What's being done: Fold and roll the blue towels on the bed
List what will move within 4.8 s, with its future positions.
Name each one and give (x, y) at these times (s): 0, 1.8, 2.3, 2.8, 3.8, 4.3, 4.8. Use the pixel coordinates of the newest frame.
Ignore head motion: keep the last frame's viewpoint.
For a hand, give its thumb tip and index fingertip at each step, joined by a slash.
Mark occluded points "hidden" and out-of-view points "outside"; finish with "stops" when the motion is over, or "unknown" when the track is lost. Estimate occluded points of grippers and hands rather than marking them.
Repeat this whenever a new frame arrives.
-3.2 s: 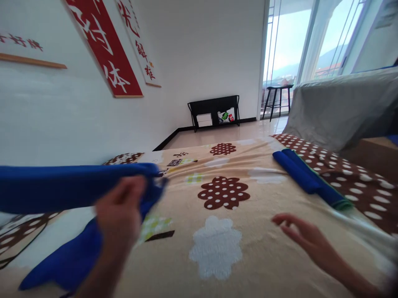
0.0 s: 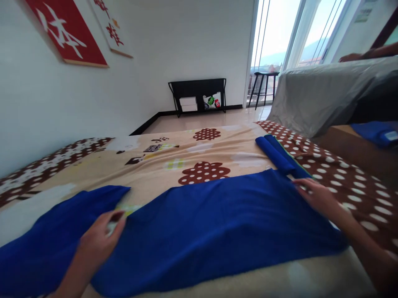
blue towel: (218, 229) hidden hidden (207, 216) stops

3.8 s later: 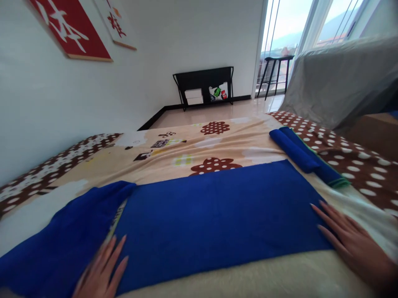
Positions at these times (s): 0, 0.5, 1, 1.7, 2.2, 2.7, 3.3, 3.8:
blue towel: (221, 219) (221, 219) (221, 219) (221, 219) (221, 219) (221, 219) (223, 211) (233, 144)
left hand: (126, 255)/(127, 232) (213, 238)/(220, 215) unknown
right hand: (309, 224)/(298, 204) (252, 234)/(244, 210) unknown

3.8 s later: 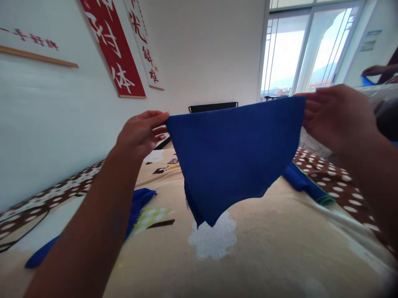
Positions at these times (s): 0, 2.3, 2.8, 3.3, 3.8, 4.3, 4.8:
blue towel: (233, 157) (233, 213) (233, 219) (235, 231) (233, 229) (233, 226) (233, 225)
left hand: (171, 116)/(162, 117) (183, 245)/(196, 240) (184, 263)/(199, 258) (204, 271)/(195, 278) (206, 187)/(202, 185) (204, 185)/(200, 183) (202, 186)/(198, 186)

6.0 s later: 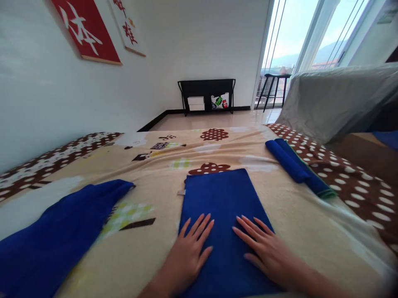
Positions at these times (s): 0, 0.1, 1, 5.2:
left hand: (211, 248)/(217, 223) (190, 264)/(200, 239) (185, 265)/(198, 246) unknown
right hand: (246, 256)/(234, 230) (266, 275)/(252, 249) (270, 254)/(257, 232) (290, 271)/(274, 254)

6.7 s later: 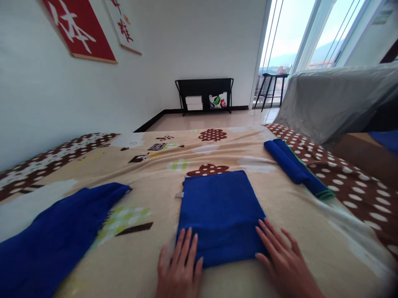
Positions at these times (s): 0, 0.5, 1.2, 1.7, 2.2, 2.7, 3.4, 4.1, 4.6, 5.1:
blue towel: (221, 219) (221, 222) (221, 220) (221, 220) (221, 220) (221, 220) (221, 220) (221, 216) (221, 235) (221, 231)
left hand: (198, 261)/(200, 240) (193, 259)/(196, 237) (217, 252)/(223, 231) (205, 243)/(211, 222) (201, 227)/(204, 209) (209, 210)/(213, 194) (198, 186)/(197, 176) unknown
right hand: (258, 256)/(255, 230) (254, 250)/(251, 226) (236, 256)/(228, 230) (244, 238)/(238, 216) (245, 220)/(239, 202) (228, 210)/(221, 195) (236, 180)/(236, 171) (278, 245)/(266, 240) (274, 266)/(259, 247) (248, 281)/(237, 258)

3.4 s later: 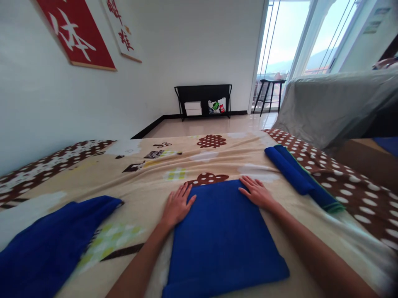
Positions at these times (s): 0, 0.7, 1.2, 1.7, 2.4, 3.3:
blue towel: (221, 237) (221, 232) (222, 255) (222, 251) (222, 253) (223, 249)
right hand: (238, 190)/(237, 179) (287, 270)/(273, 263) (283, 296)/(265, 272) outside/(240, 290) (260, 273)/(256, 243) (261, 236)/(255, 215)

